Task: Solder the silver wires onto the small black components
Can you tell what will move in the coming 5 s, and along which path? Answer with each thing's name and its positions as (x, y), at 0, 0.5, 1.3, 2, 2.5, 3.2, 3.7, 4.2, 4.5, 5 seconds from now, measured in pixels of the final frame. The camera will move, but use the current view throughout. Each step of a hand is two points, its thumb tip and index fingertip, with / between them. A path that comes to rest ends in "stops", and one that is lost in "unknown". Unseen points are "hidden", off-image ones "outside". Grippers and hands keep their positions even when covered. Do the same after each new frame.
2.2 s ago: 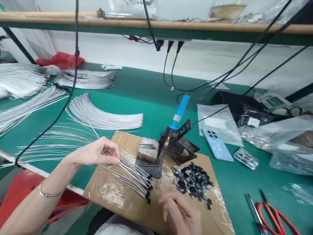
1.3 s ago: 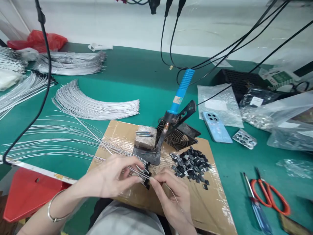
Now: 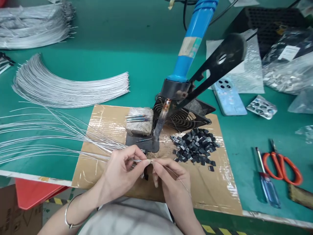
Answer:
small bunch of silver wires: (94, 142) (93, 151) (92, 151) (92, 153) (91, 154) (91, 152) (90, 152) stops
thin solder wire: (179, 181) (178, 177) (178, 177) (179, 178) (179, 179) (181, 176) (181, 177) (178, 180) (206, 182) (200, 182)
left hand: (148, 160)/(143, 165) (149, 160)/(144, 167) (149, 161)/(146, 167) (148, 159)/(145, 166) (147, 158)/(145, 164) (146, 160)/(146, 168) (147, 160)/(145, 167) (147, 159)/(146, 166) (144, 156)/(144, 158) (144, 157)/(146, 160)
right hand: (154, 163)/(151, 165) (155, 163)/(154, 167) (156, 162)/(154, 169) (157, 161)/(153, 166) (154, 162)/(151, 161) (157, 163)/(155, 168) (157, 163)/(154, 167) (156, 163)/(151, 163) (183, 163)/(182, 158) (176, 165)/(179, 163)

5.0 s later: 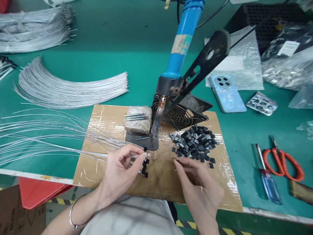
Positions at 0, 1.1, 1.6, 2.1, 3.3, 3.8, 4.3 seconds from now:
small bunch of silver wires: (89, 152) (93, 148) (93, 147) (94, 143) (96, 136) stops
thin solder wire: (199, 179) (183, 176) (180, 175) (178, 174) (178, 164) stops
small black component: (176, 160) (151, 158) (153, 155) (152, 148) (151, 142) stops
left hand: (143, 155)/(144, 158) (147, 157)/(148, 163) (147, 154)/(146, 160) (147, 149)/(147, 154) (146, 141)/(148, 145) stops
right hand: (175, 162)/(178, 160) (153, 155)/(152, 155) (172, 156)/(160, 145) (166, 158)/(167, 169) (164, 147)/(168, 160) stops

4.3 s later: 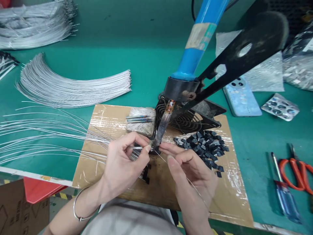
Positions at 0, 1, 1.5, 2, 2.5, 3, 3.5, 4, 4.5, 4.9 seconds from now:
right hand: (169, 156)/(172, 170) (166, 157)/(170, 171) (166, 157)/(169, 170) (164, 158)/(168, 170) (163, 158)/(168, 169) (165, 158)/(167, 169) (165, 158)/(167, 170) stops

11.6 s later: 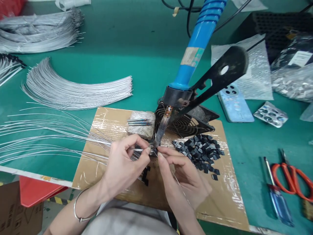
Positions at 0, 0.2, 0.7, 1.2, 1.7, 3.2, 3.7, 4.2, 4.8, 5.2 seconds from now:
small bunch of silver wires: (93, 140) (93, 141) (92, 141) (92, 141) (90, 139) (80, 141) (80, 141) hidden hidden hidden
small bunch of silver wires: hidden hidden hidden hidden hidden hidden (71, 107) (71, 127) (86, 148) (85, 154)
thin solder wire: (178, 182) (178, 183) (178, 183) (178, 183) (197, 187) hidden hidden hidden (179, 194) (179, 193)
small black component: (154, 151) (153, 152) (154, 151) (154, 151) (146, 154) (146, 156) (146, 156) hidden hidden hidden
left hand: (148, 149)/(148, 154) (147, 149)/(148, 154) (148, 150)/(149, 154) (147, 149)/(148, 154) (143, 152)/(142, 157) (103, 106)/(108, 109) (98, 96)/(99, 99) (96, 130)/(92, 135) (122, 163)/(118, 170) (129, 171)/(130, 171)
right hand: (159, 158)/(161, 164) (158, 159)/(161, 164) (158, 159)/(161, 164) (159, 159)/(162, 165) (229, 163)/(205, 161) (210, 175)/(192, 172) (215, 172)/(195, 170) (202, 176)/(194, 179) (149, 173)/(151, 185) (153, 174)/(155, 187)

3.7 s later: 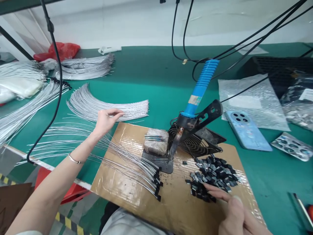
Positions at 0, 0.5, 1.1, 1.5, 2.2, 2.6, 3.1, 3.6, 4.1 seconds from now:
small bunch of silver wires: (104, 119) (107, 133) (113, 152) (112, 157) (114, 159) stops
thin solder wire: hidden hidden (194, 210) (194, 208) (192, 208) (192, 206) (194, 206) (196, 200) (194, 201)
left hand: (124, 113)/(123, 115) (124, 138)/(120, 142) (141, 169)/(136, 176) (147, 178)/(146, 180) (163, 181)/(161, 187) (163, 177)/(161, 183) (162, 178)/(158, 185) (164, 179)/(158, 186) (161, 175)/(159, 183)
right hand: (232, 195)/(211, 192) (218, 197)/(209, 200) (164, 184)/(166, 196) (168, 186)/(169, 199) (170, 185)/(168, 191) (171, 183)/(166, 180) (169, 182)/(166, 183) (171, 181)/(167, 186) (171, 178)/(168, 183)

